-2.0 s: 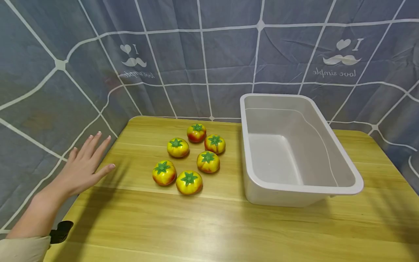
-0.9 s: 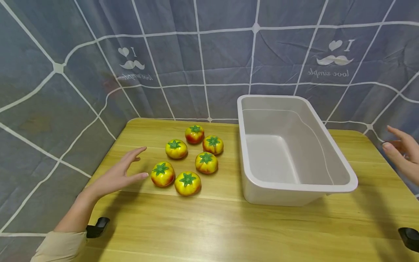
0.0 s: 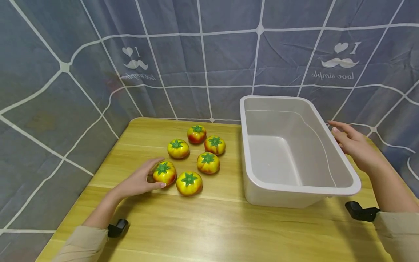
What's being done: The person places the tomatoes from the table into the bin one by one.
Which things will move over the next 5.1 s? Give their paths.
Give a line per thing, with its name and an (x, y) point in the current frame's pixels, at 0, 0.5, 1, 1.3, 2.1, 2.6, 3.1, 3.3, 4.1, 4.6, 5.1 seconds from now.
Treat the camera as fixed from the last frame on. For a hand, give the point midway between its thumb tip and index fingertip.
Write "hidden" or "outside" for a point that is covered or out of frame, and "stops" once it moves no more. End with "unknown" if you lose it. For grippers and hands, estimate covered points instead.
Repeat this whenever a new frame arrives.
yellow-red tomato: (164, 173) (165, 173) (163, 167) (159, 157) (179, 137) (198, 126) (228, 120) (240, 121) (282, 130) (282, 142) (269, 173)
left hand: (163, 171) (165, 171) (162, 165) (158, 155) (179, 135) (200, 124) (229, 117) (242, 118) (281, 127) (283, 137) (281, 135)
right hand: (330, 126) (322, 122) (319, 120) stops

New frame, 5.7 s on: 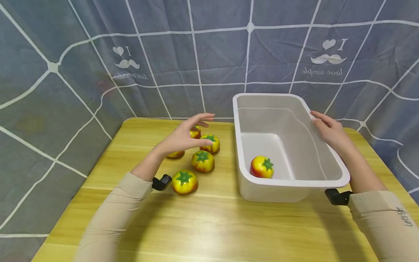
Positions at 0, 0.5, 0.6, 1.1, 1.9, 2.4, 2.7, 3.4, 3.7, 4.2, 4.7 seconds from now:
yellow-red tomato: (175, 154) (175, 154) (175, 154) (175, 154) (175, 149) (175, 148) (174, 147) (173, 139) (174, 136) (175, 126) (186, 120)
left hand: (211, 129) (179, 134) (174, 134) (168, 141) (170, 146) (170, 145) (169, 144) (169, 138) (169, 134) (172, 124) (184, 117)

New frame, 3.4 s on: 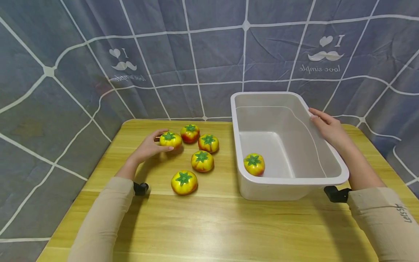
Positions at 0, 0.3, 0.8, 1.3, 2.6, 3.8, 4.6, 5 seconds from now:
yellow-red tomato: (170, 140) (171, 137) (172, 127) (183, 120) (215, 112) (239, 115) (251, 120) (284, 154)
left hand: (168, 138) (168, 135) (171, 125) (182, 117) (214, 110) (239, 112) (251, 117) (248, 118)

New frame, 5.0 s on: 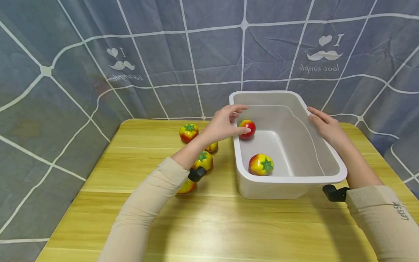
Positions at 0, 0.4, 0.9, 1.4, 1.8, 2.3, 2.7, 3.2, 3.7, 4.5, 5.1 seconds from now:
yellow-red tomato: (189, 132) (189, 132) (189, 132) (189, 132) (189, 132) (190, 132) (188, 131) (189, 125) (196, 107) (235, 91) (269, 95)
left hand: (246, 119) (231, 120) (199, 121) (188, 125) (186, 128) (186, 131) (185, 131) (186, 125) (195, 107) (234, 89) (268, 92)

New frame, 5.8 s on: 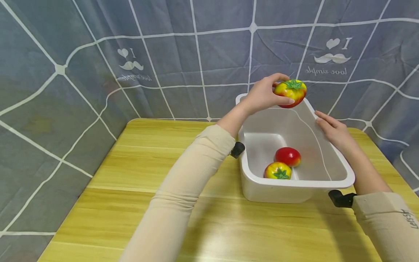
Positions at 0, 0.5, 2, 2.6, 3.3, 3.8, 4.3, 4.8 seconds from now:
yellow-red tomato: (290, 93) (297, 101) (272, 140) stops
left hand: (290, 90) (296, 98) (291, 98) (235, 80) (188, 115) (178, 139) (182, 170) (187, 180)

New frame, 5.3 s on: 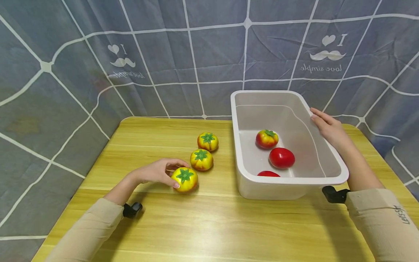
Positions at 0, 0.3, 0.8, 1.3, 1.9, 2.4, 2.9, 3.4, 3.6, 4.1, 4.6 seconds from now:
yellow-red tomato: (185, 179) (183, 166) (190, 153) (197, 140) (214, 127) (225, 125) (236, 124) (243, 121) (245, 118) (250, 114) (250, 111)
left hand: (182, 176) (182, 164) (188, 149) (194, 136) (211, 122) (223, 120) (234, 118) (241, 114) (244, 112) (250, 108) (249, 106)

